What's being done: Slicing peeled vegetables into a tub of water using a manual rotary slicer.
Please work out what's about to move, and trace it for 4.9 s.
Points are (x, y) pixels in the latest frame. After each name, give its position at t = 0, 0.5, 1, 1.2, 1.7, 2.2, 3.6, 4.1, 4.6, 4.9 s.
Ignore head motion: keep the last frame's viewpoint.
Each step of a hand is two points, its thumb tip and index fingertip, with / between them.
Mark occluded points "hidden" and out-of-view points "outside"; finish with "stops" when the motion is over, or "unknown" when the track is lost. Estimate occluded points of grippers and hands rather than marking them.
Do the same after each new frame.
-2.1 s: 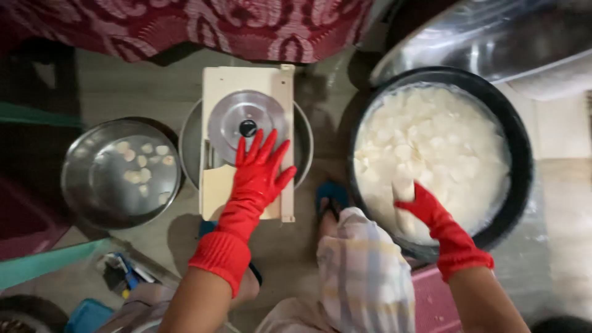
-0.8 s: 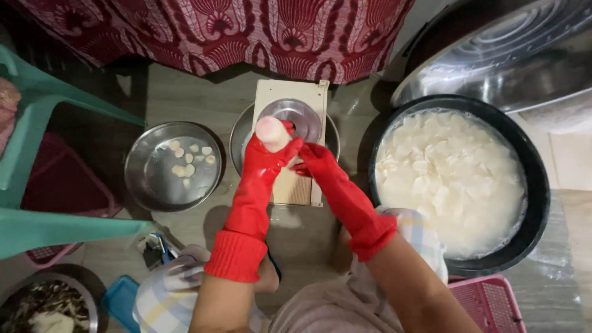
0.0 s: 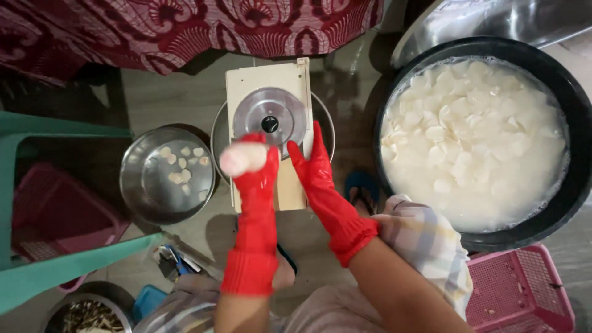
peeled white root vegetable with pink tip: (244, 158) (243, 162) (237, 154) (242, 170) (243, 181) (247, 191) (243, 185) (241, 185) (241, 166) (244, 180)
left hand: (257, 155)/(252, 147) (244, 146)/(237, 146) (255, 126)/(243, 126) (272, 138)/(250, 134) (271, 133)/(246, 124) (286, 174)/(266, 163) (260, 154)/(249, 150) (279, 162)/(257, 149) (273, 152)/(256, 142) (260, 158)/(245, 152)

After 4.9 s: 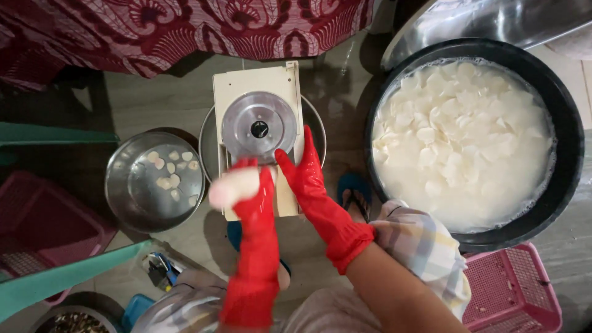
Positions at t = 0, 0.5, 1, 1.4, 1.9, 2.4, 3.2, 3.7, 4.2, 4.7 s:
peeled white root vegetable with pink tip: (236, 187) (236, 196) (237, 195) (238, 192) (225, 155) (233, 147) (240, 160) (252, 193) (246, 156) (237, 181)
left hand: (253, 164)/(237, 159) (237, 190)/(226, 191) (271, 172)/(246, 165) (254, 164)/(236, 163) (217, 143)/(240, 137) (263, 143)/(243, 136) (269, 167)/(235, 141) (281, 178)/(256, 168) (270, 146)/(256, 138) (273, 159)/(265, 155)
right hand: (278, 151)/(309, 128) (278, 150)/(309, 128) (278, 152)/(309, 128) (280, 152)/(311, 130) (282, 149)/(310, 124) (412, 221)/(414, 210) (455, 224)/(461, 214) (285, 151)/(308, 128) (277, 151)/(305, 134) (285, 153)/(308, 134)

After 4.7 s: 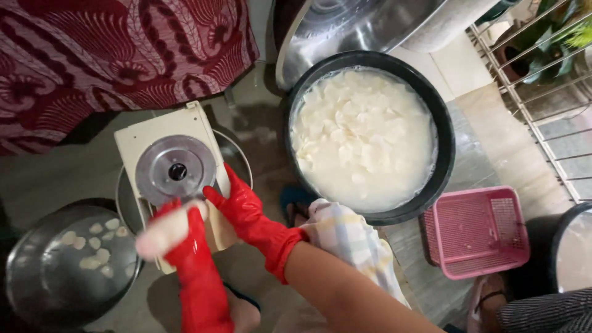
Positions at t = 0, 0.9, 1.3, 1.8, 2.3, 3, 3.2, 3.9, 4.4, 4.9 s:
peeled white root vegetable with pink tip: (166, 231) (167, 200) (160, 186) (162, 194) (161, 198) (176, 227) (160, 188) (175, 235) (172, 227) (172, 217)
left hand: (200, 198)/(190, 196) (190, 185)/(173, 187) (189, 178)/(170, 175) (185, 179)/(163, 179) (184, 181)/(167, 183) (201, 205)/(178, 203) (187, 175)/(169, 173) (202, 206)/(176, 209) (194, 207)/(170, 205) (200, 197)/(170, 195)
right hand: (205, 188)/(224, 164) (191, 191)/(219, 169) stops

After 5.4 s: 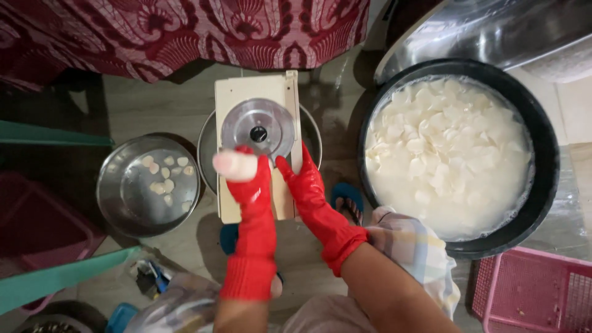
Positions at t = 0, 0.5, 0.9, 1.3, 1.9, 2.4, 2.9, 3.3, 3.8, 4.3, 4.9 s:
peeled white root vegetable with pink tip: (236, 166) (239, 157) (239, 185) (240, 187) (238, 162) (236, 158) (241, 140) (246, 163) (238, 152) (241, 156) (245, 191)
left hand: (257, 156)/(230, 153) (254, 145)/(237, 143) (257, 176)/(252, 170) (262, 133)/(244, 126) (265, 152)/(244, 145) (261, 152)/(236, 149) (267, 149)/(223, 130) (278, 162)/(256, 145) (262, 146)/(251, 141) (264, 150)/(255, 144) (273, 167)/(255, 165)

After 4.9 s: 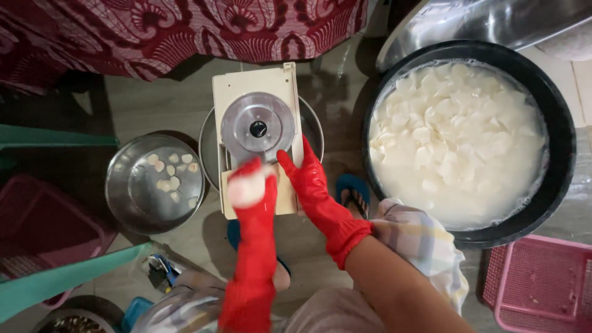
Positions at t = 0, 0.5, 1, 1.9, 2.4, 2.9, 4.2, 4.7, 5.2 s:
left hand: (275, 163)/(257, 162) (278, 180)/(255, 169) (278, 174)/(259, 166) (278, 176)/(256, 168) (275, 174)/(257, 168) (273, 168)/(252, 161) (277, 176)/(250, 166) (277, 172)/(253, 165) (275, 168)/(250, 159)

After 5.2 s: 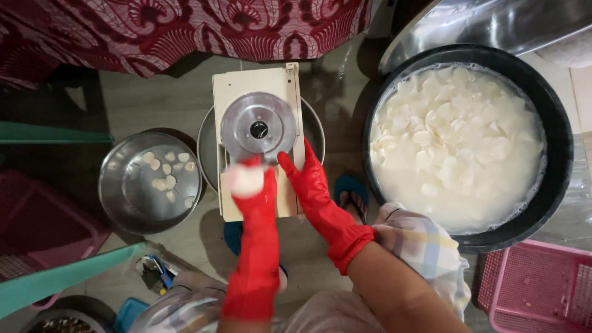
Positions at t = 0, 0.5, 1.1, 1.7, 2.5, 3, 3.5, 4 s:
peeled white root vegetable with pink tip: (244, 179) (241, 170) (239, 146) (238, 135) (234, 138) (232, 135) (240, 145) (238, 153)
left hand: (274, 170)/(248, 161) (271, 163)/(249, 152) (270, 147)/(250, 139) (271, 146)/(247, 121) (246, 131)/(241, 127) (248, 128)/(236, 125) (256, 134)/(245, 132) (257, 141)/(248, 143)

